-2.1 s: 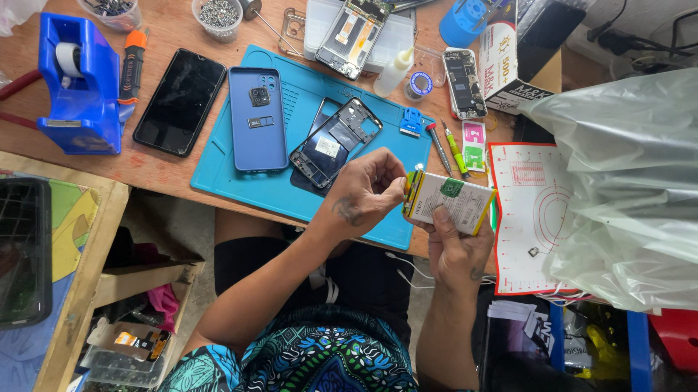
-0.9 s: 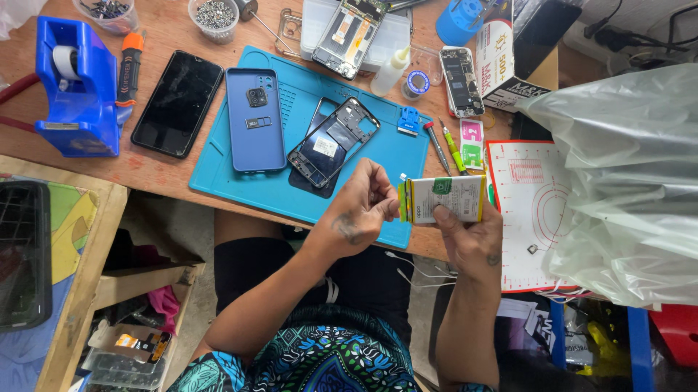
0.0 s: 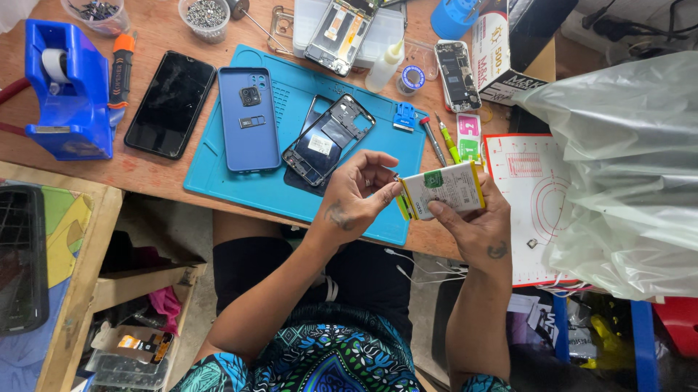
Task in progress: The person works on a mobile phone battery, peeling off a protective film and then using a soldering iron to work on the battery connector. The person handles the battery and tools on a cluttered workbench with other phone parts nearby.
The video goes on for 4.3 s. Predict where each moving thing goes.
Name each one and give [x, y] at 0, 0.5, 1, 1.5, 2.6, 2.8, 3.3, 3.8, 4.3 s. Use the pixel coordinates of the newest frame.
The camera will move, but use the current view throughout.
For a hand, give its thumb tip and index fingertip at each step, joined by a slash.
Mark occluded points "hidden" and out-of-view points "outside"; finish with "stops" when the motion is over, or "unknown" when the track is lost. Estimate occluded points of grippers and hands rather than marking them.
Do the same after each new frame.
white and yellow phone battery: [442, 191] [431, 178] [413, 186] [402, 176] [405, 175] [403, 176] [403, 173] [398, 177] [396, 179]
left hand: [402, 187]/[397, 164] [395, 195]/[383, 171] [385, 208]/[371, 194] [387, 207]/[373, 181] [384, 202]/[371, 181] [385, 202]/[372, 182] [382, 199]/[364, 187] [373, 207]/[362, 193] [376, 188]/[370, 174]
right hand: [433, 204]/[453, 186] [441, 188]/[456, 158] [423, 189]/[426, 161] [412, 179]/[421, 142] [413, 176]/[420, 145] [412, 174]/[418, 145] [412, 174]/[422, 142] [406, 177]/[415, 147] [405, 176]/[410, 147]

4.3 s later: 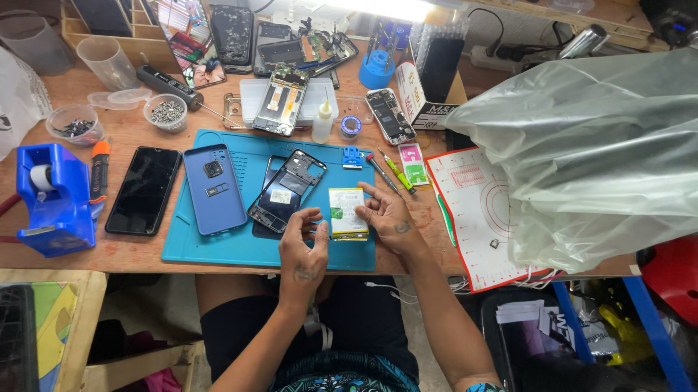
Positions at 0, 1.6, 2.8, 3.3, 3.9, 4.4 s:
left hand: [325, 223]/[319, 212] [305, 188]/[298, 172] unknown
right hand: [355, 209]/[358, 183] [349, 215]/[360, 190] [358, 219]/[361, 202] stops

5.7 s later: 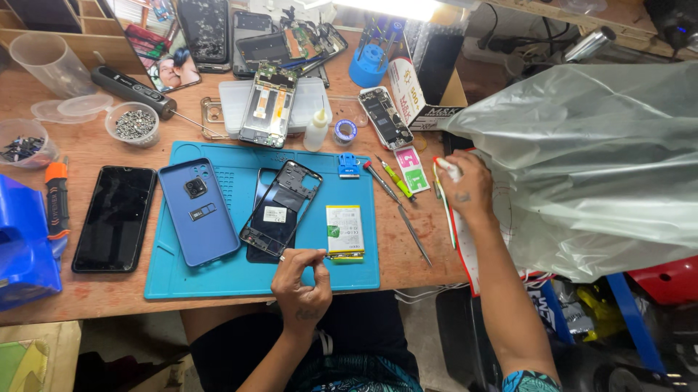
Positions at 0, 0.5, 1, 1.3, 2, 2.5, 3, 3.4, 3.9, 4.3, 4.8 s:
white silicone mat with red border: [497, 218] [491, 213] [482, 207] [489, 206] stops
left hand: [319, 259]/[321, 251] [317, 259]/[319, 251] [317, 257]/[318, 249] [318, 260]/[320, 250] [314, 259]/[317, 252] [314, 259]/[317, 250] [313, 264]/[314, 258] [323, 267]/[325, 264] [380, 302]/[351, 238] [403, 312]/[375, 237] [412, 299]/[412, 251]
right hand: [438, 171]/[448, 156] [448, 153]/[461, 135] [445, 165]/[467, 146] [438, 168]/[470, 150] [450, 174]/[460, 154] [416, 213]/[429, 188] [372, 241]/[378, 224] [402, 236]/[391, 241] [411, 280]/[368, 221] [378, 282]/[346, 232] [377, 247]/[363, 225]

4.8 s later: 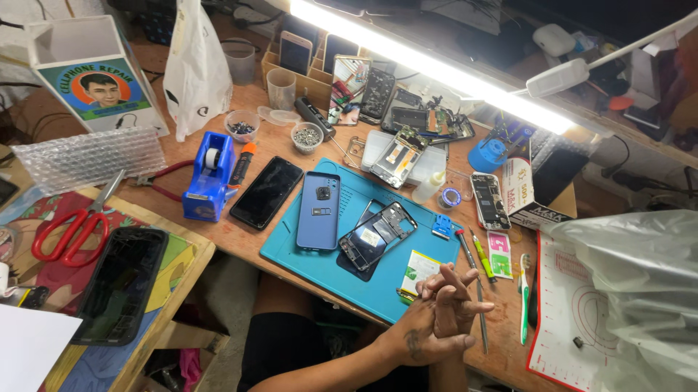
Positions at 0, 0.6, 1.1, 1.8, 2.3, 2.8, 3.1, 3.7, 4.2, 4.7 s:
left hand: [474, 349]/[488, 306] [412, 283]/[417, 272] [407, 288]/[402, 263] [416, 295]/[408, 261] [410, 282]/[407, 259] [402, 285]/[405, 273] [416, 308]/[414, 327] [416, 300]/[421, 322] [406, 282]/[403, 294] [409, 280]/[404, 291]
right hand: [450, 295]/[444, 271] [461, 301]/[467, 286] [433, 296]/[447, 282] [430, 293]/[438, 278] [430, 296]/[438, 278] [426, 299]/[435, 282] [439, 309]/[431, 288] [426, 315]/[414, 299] [461, 302]/[454, 302] [474, 290]/[461, 298]

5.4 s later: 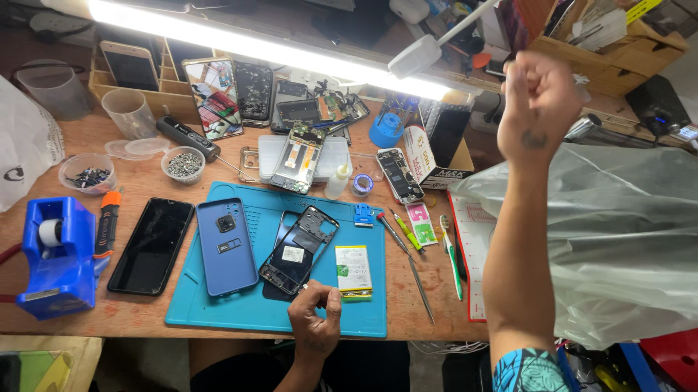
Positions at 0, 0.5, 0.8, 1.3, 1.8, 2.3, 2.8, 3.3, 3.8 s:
translucent plastic cover: [611, 240] [611, 240] [611, 240] [608, 244] [625, 246] stops
right hand: [512, 68]/[515, 65] [511, 39]/[505, 37] [488, 130]/[493, 123] [476, 186]/[506, 163] [537, 195]/[537, 191] outside outside [402, 291]/[399, 290] [398, 276]/[399, 278]

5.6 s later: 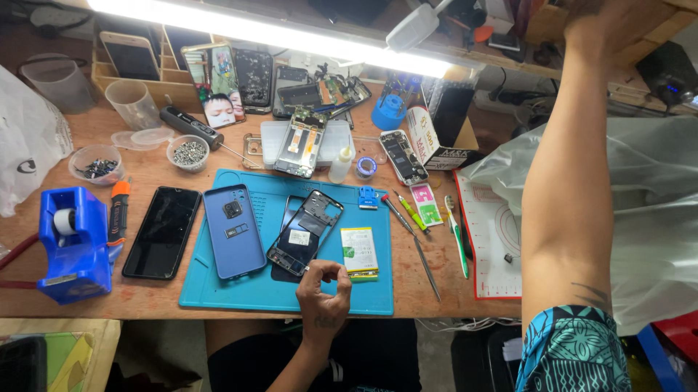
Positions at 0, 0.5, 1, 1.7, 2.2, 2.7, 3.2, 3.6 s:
slim white-handled tool: hidden hidden hidden [357, 253] [338, 263] [327, 261] [325, 262] [317, 265]
left hand: [343, 270]/[339, 271] [342, 269]/[338, 272] [340, 271]/[337, 273] [345, 265]/[343, 258] [348, 265]/[345, 251] [337, 258]/[340, 253] [334, 259]/[338, 252] [331, 261]/[330, 255]

